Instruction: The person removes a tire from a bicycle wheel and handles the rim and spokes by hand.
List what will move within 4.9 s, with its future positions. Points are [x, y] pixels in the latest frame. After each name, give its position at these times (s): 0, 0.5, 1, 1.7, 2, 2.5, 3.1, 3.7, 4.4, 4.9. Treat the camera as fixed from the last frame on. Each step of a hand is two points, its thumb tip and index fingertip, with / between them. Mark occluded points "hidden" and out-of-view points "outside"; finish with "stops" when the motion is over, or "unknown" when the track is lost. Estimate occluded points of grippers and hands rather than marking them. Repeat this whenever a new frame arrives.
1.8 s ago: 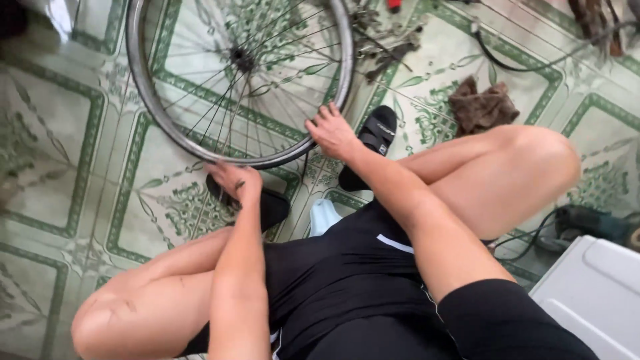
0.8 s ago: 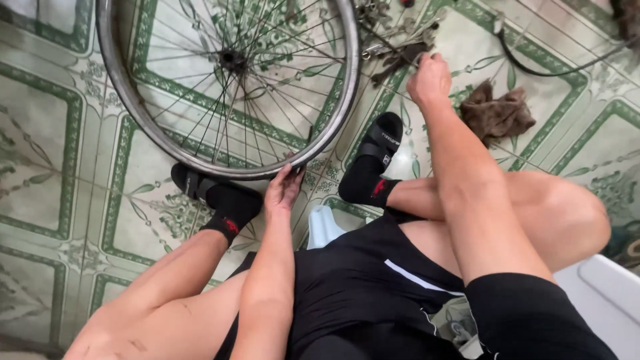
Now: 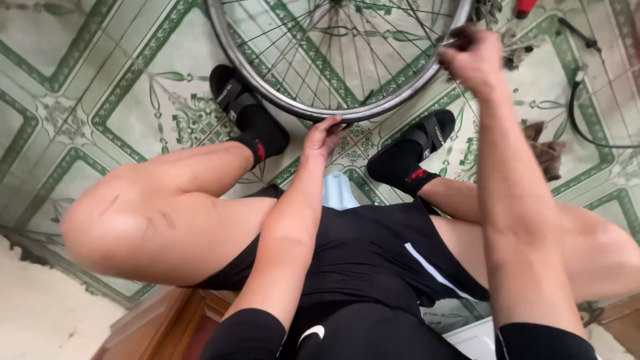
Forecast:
bicycle wheel with silver rim and black tire: [338, 15] [346, 32] [358, 34] [362, 41] [361, 43] [359, 47] [356, 55] [351, 68] stops
left hand: [338, 118]/[336, 115] [344, 115]/[347, 106] [354, 113]/[352, 103] [355, 112]/[354, 102] [354, 112]/[354, 105] [352, 113]/[352, 108] [346, 117]/[347, 109] [343, 121]/[345, 115] [345, 124]/[347, 120] [345, 127]/[348, 124]
right hand: [444, 53]/[445, 41] [360, 95]/[358, 87] [351, 93]/[348, 87] [348, 90]/[344, 90] [345, 92]/[342, 93] [342, 98]/[340, 99] [347, 90]/[354, 83] [340, 106]/[347, 91] [341, 104]/[344, 93] [343, 109]/[346, 99]

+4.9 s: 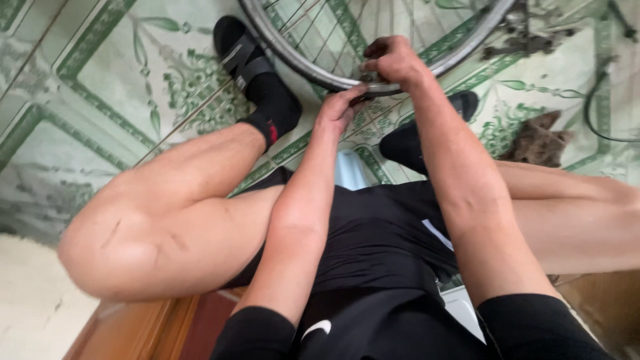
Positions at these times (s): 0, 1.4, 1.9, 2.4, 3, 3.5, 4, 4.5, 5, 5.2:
bicycle wheel with silver rim and black tire: [375, 20] outside outside outside outside outside outside outside outside outside
left hand: [360, 89]/[362, 85] [357, 86]/[363, 81] [355, 86]/[359, 83] [353, 83]/[357, 80] [318, 52]/[317, 51] [307, 30]/[298, 30] outside outside [293, 43]/[306, 50] [309, 48]/[312, 47]
right hand: [362, 68]/[364, 55] [366, 69]/[364, 56] [363, 70]/[363, 62] [365, 70]/[366, 59] [458, 40]/[447, 40] [423, 76]/[418, 76] [419, 71]/[416, 70] [594, 71]/[599, 63] [559, 44]/[570, 27] [566, 30]/[574, 16]

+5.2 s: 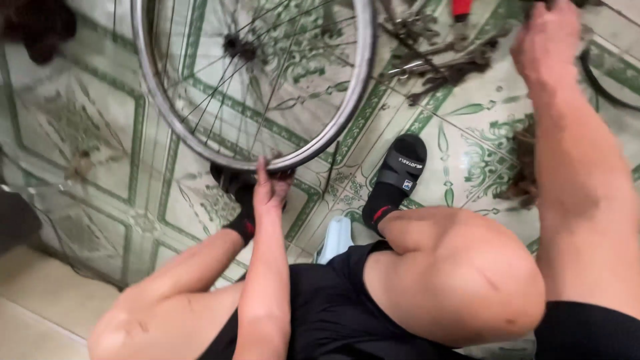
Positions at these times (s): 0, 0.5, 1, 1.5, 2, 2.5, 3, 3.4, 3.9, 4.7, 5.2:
bicycle wheel with silver rim and black tire: [246, 48] [270, 62] [286, 66] [281, 63] [279, 64] [285, 73] [290, 92] [295, 86] [294, 81] [303, 91] [308, 101]
left hand: [261, 163]/[272, 158] [313, 167]/[318, 162] [339, 164]/[342, 157] [339, 159]/[342, 152] [338, 158]/[341, 149] [340, 156]/[343, 149] [334, 154]/[338, 147] [337, 151]/[339, 145] [331, 147]/[337, 138] stops
right hand: [533, 36]/[532, 19] [502, 39]/[500, 16] [333, 136]/[323, 106] [282, 164]/[277, 140] [294, 156]/[294, 140] [310, 145]/[311, 135] [307, 147]/[309, 135] [311, 143]/[313, 134] [307, 133]/[315, 117] [301, 142]/[309, 135] [301, 145]/[307, 133]

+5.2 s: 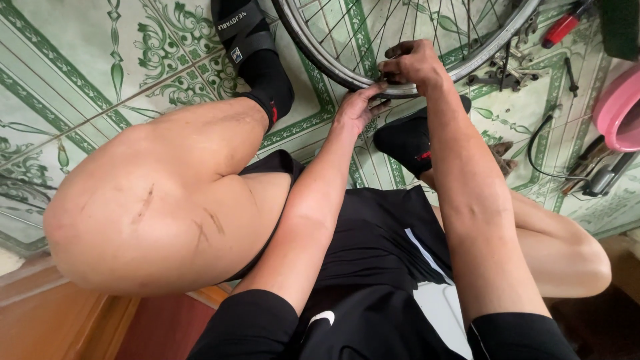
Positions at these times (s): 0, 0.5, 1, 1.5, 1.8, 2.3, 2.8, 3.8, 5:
bicycle wheel with silver rim and black tire: [400, 20] [395, 26] [391, 32] [390, 35] [389, 36] [388, 38] [387, 38] [386, 41] [380, 37]
left hand: [381, 86]/[383, 82] [379, 90]/[381, 86] [377, 91]/[376, 86] [377, 93]/[376, 88] [376, 93]/[375, 89] [376, 94]/[375, 90] [375, 97]/[375, 91] [373, 97]/[373, 91] [372, 101]/[371, 96]
right hand: [382, 65]/[386, 56] [383, 74]/[382, 66] [380, 77]/[383, 66] [378, 77]/[384, 67] [379, 78]/[383, 66] stops

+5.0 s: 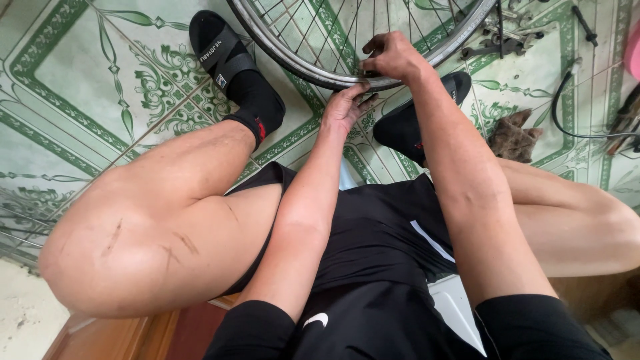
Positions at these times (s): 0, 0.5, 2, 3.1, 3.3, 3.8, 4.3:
bicycle wheel with silver rim and black tire: [360, 18] [362, 12] outside outside outside [356, 1] [358, 3]

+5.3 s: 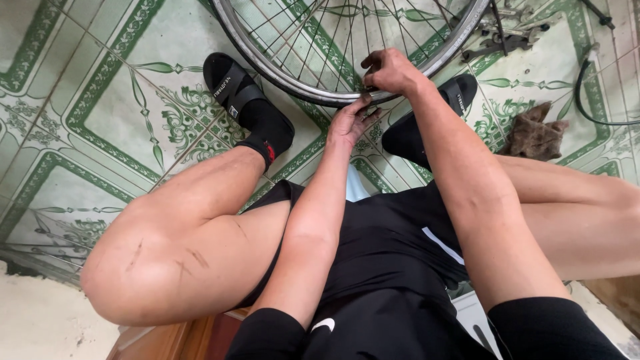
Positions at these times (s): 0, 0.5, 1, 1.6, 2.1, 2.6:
right hand: [366, 81]/[366, 66] [363, 77]/[364, 64] [361, 74]/[366, 71] [360, 72]/[365, 69] [361, 79]/[364, 71] [359, 68]/[363, 61]

